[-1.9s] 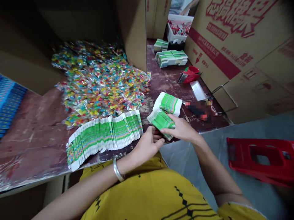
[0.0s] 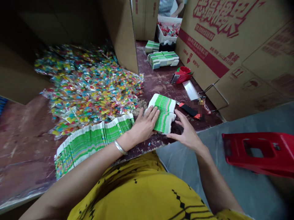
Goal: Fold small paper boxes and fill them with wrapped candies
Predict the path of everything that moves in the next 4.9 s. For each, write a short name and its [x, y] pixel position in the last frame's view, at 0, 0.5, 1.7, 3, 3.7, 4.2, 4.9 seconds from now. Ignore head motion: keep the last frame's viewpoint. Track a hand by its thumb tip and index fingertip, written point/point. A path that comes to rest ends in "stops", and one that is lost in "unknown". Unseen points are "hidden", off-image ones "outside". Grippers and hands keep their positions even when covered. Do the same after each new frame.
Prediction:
stack of flat green paper boxes: [163, 122] [161, 126] [163, 122] [158, 119] [150, 118] [147, 118] [147, 120]
second stack of flat green paper boxes: [163, 104] [163, 104] [165, 104] [158, 107] [159, 112] stops
left hand: [155, 130]/[160, 112] [152, 135]/[160, 116] [158, 132]/[163, 120] [142, 118]/[150, 106] [132, 116]/[136, 109] [139, 140]/[136, 135] [131, 136]/[132, 134]
right hand: [167, 135]/[175, 110] [176, 99]/[173, 93] [162, 96]/[165, 98] [164, 102]/[164, 98] [144, 126]/[142, 113] [144, 125]/[144, 112] [140, 139]/[140, 117]

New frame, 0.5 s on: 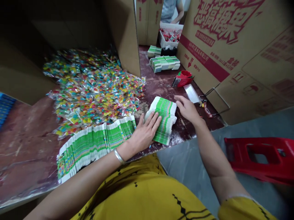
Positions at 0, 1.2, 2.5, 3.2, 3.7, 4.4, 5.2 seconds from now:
stack of flat green paper boxes: [162, 128] [164, 124] [159, 122] [151, 120] [148, 120] [148, 122] [148, 124]
second stack of flat green paper boxes: [164, 107] [165, 107] [159, 110] [160, 115] stops
left hand: [153, 137]/[161, 118] [159, 135]/[164, 123] [143, 120]/[152, 109] [134, 118]/[138, 111] [140, 142]/[137, 136] [132, 137]/[133, 136] [128, 144]/[130, 140]
right hand: [177, 102]/[174, 96] [163, 99]/[166, 101] [166, 105]/[165, 101] [146, 128]/[144, 115] [145, 127]/[145, 115] [141, 141]/[141, 119] [147, 140]/[144, 122]

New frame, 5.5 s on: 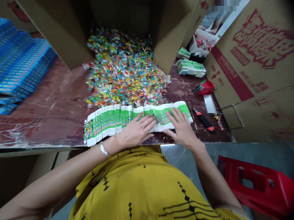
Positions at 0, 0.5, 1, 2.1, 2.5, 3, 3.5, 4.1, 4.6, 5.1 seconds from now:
stack of flat green paper boxes: [164, 117] [166, 116] [166, 116] [166, 116] [167, 117] [167, 116] [162, 115] [155, 113] [147, 111] [135, 117]
second stack of flat green paper boxes: [182, 113] [182, 113] [182, 113] [182, 113] [180, 110] [181, 108] [158, 114] stops
long fanned row of flat green boxes: [119, 120] [128, 123] [125, 122] [112, 119] [115, 121] [115, 121] [115, 121] [115, 121] [115, 121] [108, 119]
left hand: [153, 135]/[156, 123] [130, 146]/[125, 119] [110, 140]/[111, 119] [148, 135]/[148, 113] [175, 103]/[173, 98] [177, 104]/[174, 101] [160, 104]/[165, 98] [154, 103]/[160, 98] [120, 97]/[124, 87] [110, 131]/[101, 111]
right hand: [164, 130]/[166, 112] [153, 135]/[152, 117] [132, 140]/[123, 123] [178, 109]/[183, 95] [178, 135]/[184, 111] [177, 127]/[186, 104] [157, 132]/[156, 114] [158, 136]/[156, 120] [153, 133]/[151, 114] [126, 132]/[119, 112]

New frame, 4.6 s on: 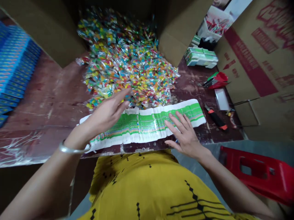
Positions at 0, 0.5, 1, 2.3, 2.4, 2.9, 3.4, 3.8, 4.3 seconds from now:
stack of flat green paper boxes: [166, 122] [163, 137] stops
long fanned row of flat green boxes: [117, 128] [114, 129] [102, 140] stops
small green printed candy box: hidden hidden [80, 137] [78, 131] [84, 131] [98, 153] [106, 150] [116, 148] [117, 135]
left hand: [130, 103]/[133, 89] [119, 139]/[106, 118] [91, 142]/[75, 133] [93, 138]/[63, 120] [92, 139]/[74, 124] [81, 157]/[110, 134] [107, 160]/[117, 133] [115, 155]/[123, 155] [113, 137]/[92, 124]
right hand: [167, 140]/[167, 121] [137, 138]/[127, 117] [75, 121]/[84, 119] [79, 122]/[81, 118] [88, 119]/[96, 125] [97, 127]/[105, 131] [121, 147]/[109, 138] [125, 151]/[128, 151] [121, 128]/[121, 119]

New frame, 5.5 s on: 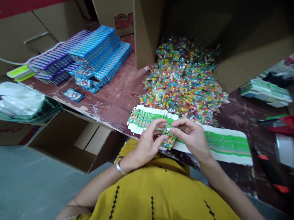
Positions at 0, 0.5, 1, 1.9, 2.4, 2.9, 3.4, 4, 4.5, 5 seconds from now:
small green printed candy box: [168, 138] [171, 138] [164, 128] [171, 120] [172, 120] [173, 128] [174, 127] [169, 123] [158, 118] [94, 95]
left hand: [168, 136]/[167, 123] [169, 136]/[171, 122] [163, 128]/[154, 121] [170, 123]/[168, 120] [172, 126]/[164, 105] [176, 129]/[170, 117] [174, 130]/[170, 115] [171, 123]/[166, 112] [159, 119]/[155, 104] [95, 97]/[93, 91]
right hand: [171, 130]/[173, 128] [175, 126]/[176, 132] [168, 132]/[169, 121] [198, 96]/[197, 99] [184, 111]/[179, 106] [178, 118]/[183, 115] [176, 117]/[178, 118] [168, 137]/[170, 110] [161, 135]/[165, 102] [178, 122]/[179, 106]

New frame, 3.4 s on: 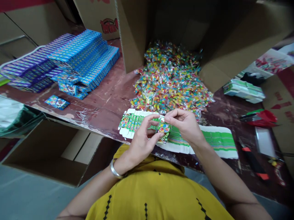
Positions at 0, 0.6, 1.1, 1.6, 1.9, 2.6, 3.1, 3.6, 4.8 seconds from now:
small green printed candy box: [164, 130] [159, 126] [148, 122] [81, 102] stops
small green printed candy box: [124, 121] [124, 121] [124, 121] [124, 121] [124, 121] [124, 121] [124, 121] [122, 127] [157, 132]
left hand: [163, 133]/[159, 118] [160, 126]/[155, 115] [148, 123]/[144, 108] [82, 104]/[80, 97] [110, 103]/[105, 96] [126, 126]/[122, 114] [127, 127]/[122, 115] [121, 127]/[123, 127] [156, 133]/[144, 113]
right hand: [164, 120]/[167, 120] [159, 140]/[158, 113] [151, 139]/[153, 106] [168, 124]/[168, 109] [164, 108]/[162, 108] [131, 111]/[132, 113] [127, 112]/[128, 112] [128, 108]/[129, 110] [158, 129]/[161, 116]

